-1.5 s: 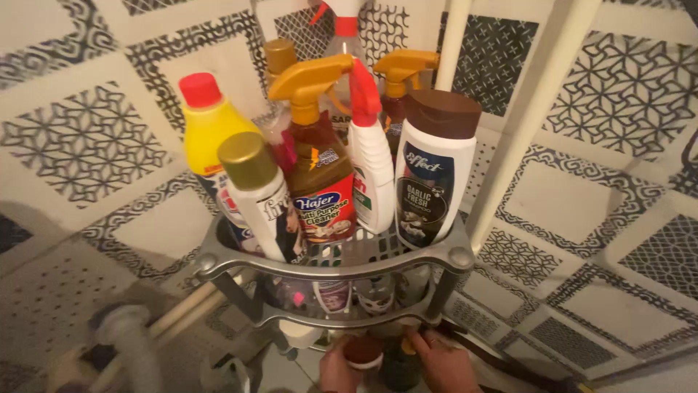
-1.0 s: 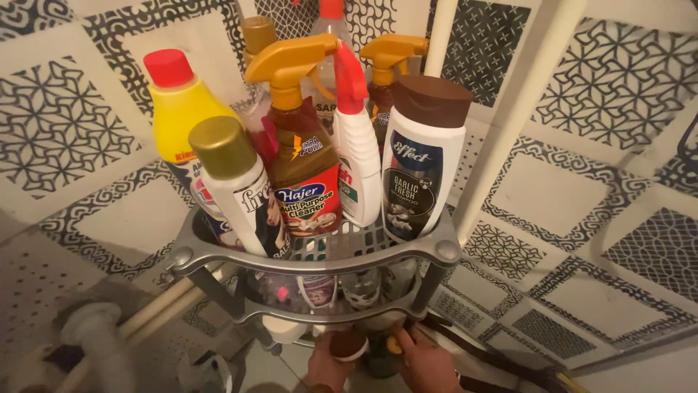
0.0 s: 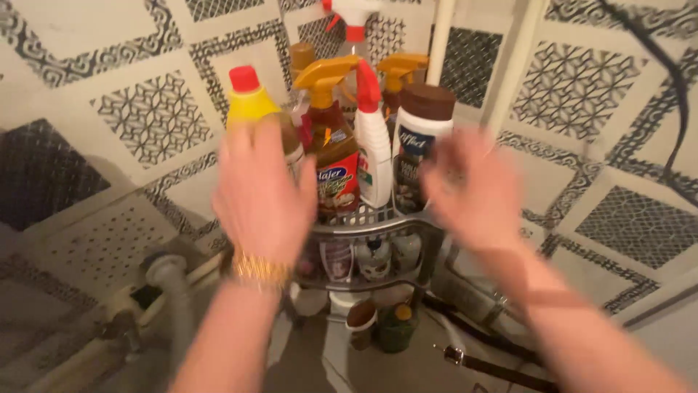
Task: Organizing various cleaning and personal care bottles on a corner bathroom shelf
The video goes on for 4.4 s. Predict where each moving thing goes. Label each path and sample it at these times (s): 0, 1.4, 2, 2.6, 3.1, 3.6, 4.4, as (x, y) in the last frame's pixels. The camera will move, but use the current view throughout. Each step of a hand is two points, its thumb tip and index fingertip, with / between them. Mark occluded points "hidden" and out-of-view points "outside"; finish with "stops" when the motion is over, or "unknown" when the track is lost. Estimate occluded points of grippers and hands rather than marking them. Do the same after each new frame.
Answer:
white aerosol can with gold cap: (290, 164) (360, 344) (358, 363) (337, 366) (332, 344) (336, 332) hidden
Effect garlic shampoo bottle with brown cap: (418, 151) (397, 342) (397, 367) (363, 354) (360, 343) stops
left hand: (305, 161)/(283, 132) (363, 344)/(368, 298) (356, 341)/(360, 339) (327, 344)/(338, 332) (320, 331)/(328, 319) (326, 329)/(332, 317) (361, 355)/(346, 322)
right hand: (423, 172)/(435, 154) (402, 362)/(388, 323) (412, 361)/(398, 352) (376, 346)/(365, 339) (372, 327)/(368, 325) (351, 308)/(347, 307) (357, 126)/(374, 111)

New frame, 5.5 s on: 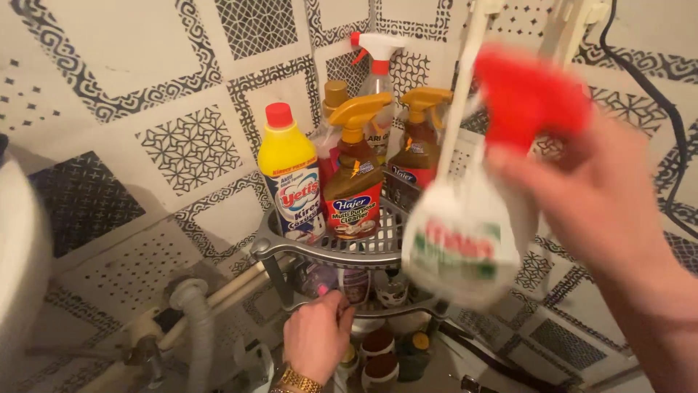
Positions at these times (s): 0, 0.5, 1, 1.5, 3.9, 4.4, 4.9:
white spray bottle with red trigger: (485, 202) (426, 379) (416, 385) (415, 392) (420, 379) stops
left hand: (352, 311)/(337, 316) (365, 306)/(357, 311) (366, 297)/(355, 295) (363, 292)/(353, 267) (363, 286)/(353, 251) stops
right hand: (493, 161)/(500, 80) (415, 370)/(405, 338) (416, 370)/(415, 354) (431, 378)/(425, 377) unknown

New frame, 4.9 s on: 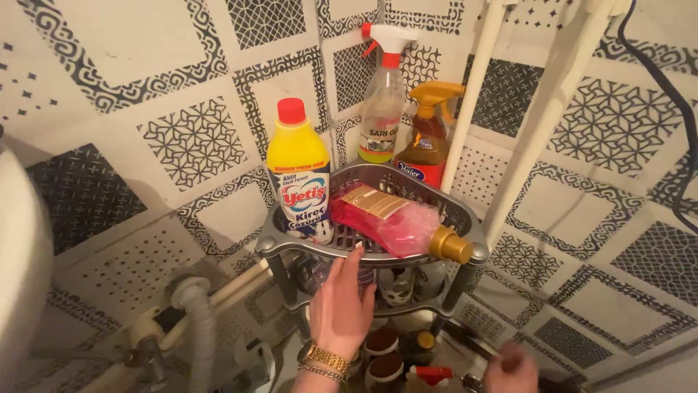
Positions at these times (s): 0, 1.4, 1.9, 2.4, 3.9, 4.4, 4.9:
pink liquid bottle with gold cap: (390, 221) (449, 365) hidden hidden (299, 352) stops
yellow Yetis bottle with red cap: (300, 177) (300, 177) (300, 177) (300, 177) (279, 136) (310, 391) (306, 383)
left hand: (370, 286)/(361, 250) (351, 277)/(350, 256) (341, 280)/(334, 262) (328, 285)/(322, 263) (267, 285)/(267, 249) (271, 286)/(267, 249) (274, 285)/(269, 250)
right hand: (501, 342)/(505, 336) (470, 365)/(432, 333) (334, 369)/(329, 352) (321, 366)/(321, 367) (274, 88)/(280, 58) outside/(307, 360) (318, 384)/(316, 367)

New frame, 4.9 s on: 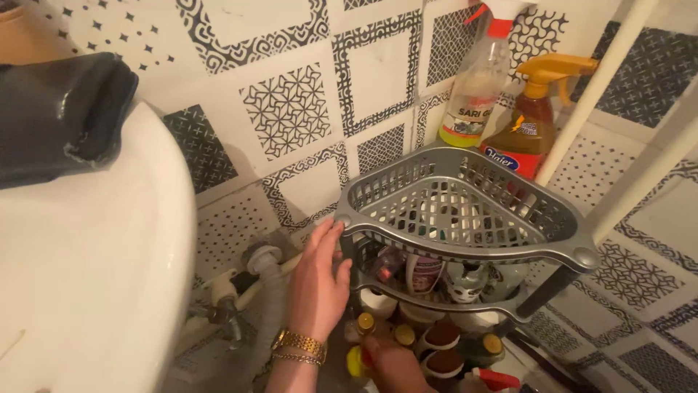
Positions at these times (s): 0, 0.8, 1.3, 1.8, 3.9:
amber Hajer spray bottle with orange trigger: (521, 135) (521, 135) (524, 124) (511, 121) hidden
right hand: (369, 364)/(367, 347) (371, 344)/(367, 340) (513, 117)/(554, 84) (512, 107)/(549, 86) unknown

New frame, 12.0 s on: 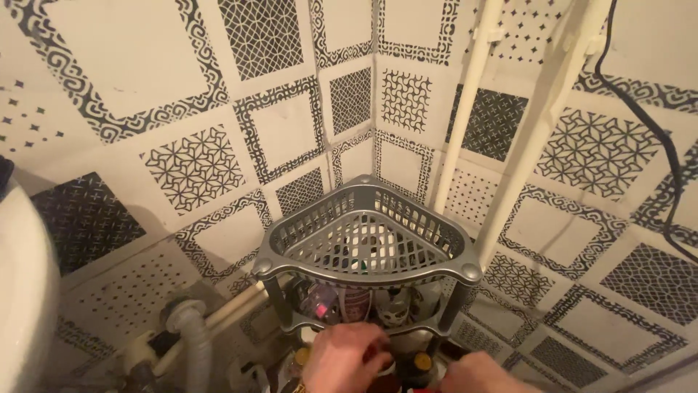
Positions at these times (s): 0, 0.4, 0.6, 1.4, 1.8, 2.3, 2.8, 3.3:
amber Hajer spray bottle with orange trigger: hidden (451, 344) (408, 297) (393, 132) (384, 123) (385, 127) (378, 126) (379, 125)
left hand: (389, 359)/(384, 346) (439, 366)/(439, 330) (432, 334)/(411, 276) (348, 269)/(340, 251) (360, 282)/(351, 264) (368, 303)/(356, 283) (379, 299)/(368, 283) (381, 292)/(371, 279)
right hand: (456, 391)/outside (476, 289)/(481, 290) (454, 294)/(455, 210) (384, 174)/(401, 147) (381, 156)/(400, 133) (381, 157)/(395, 137) (375, 163)/(390, 137) (377, 170)/(393, 148)

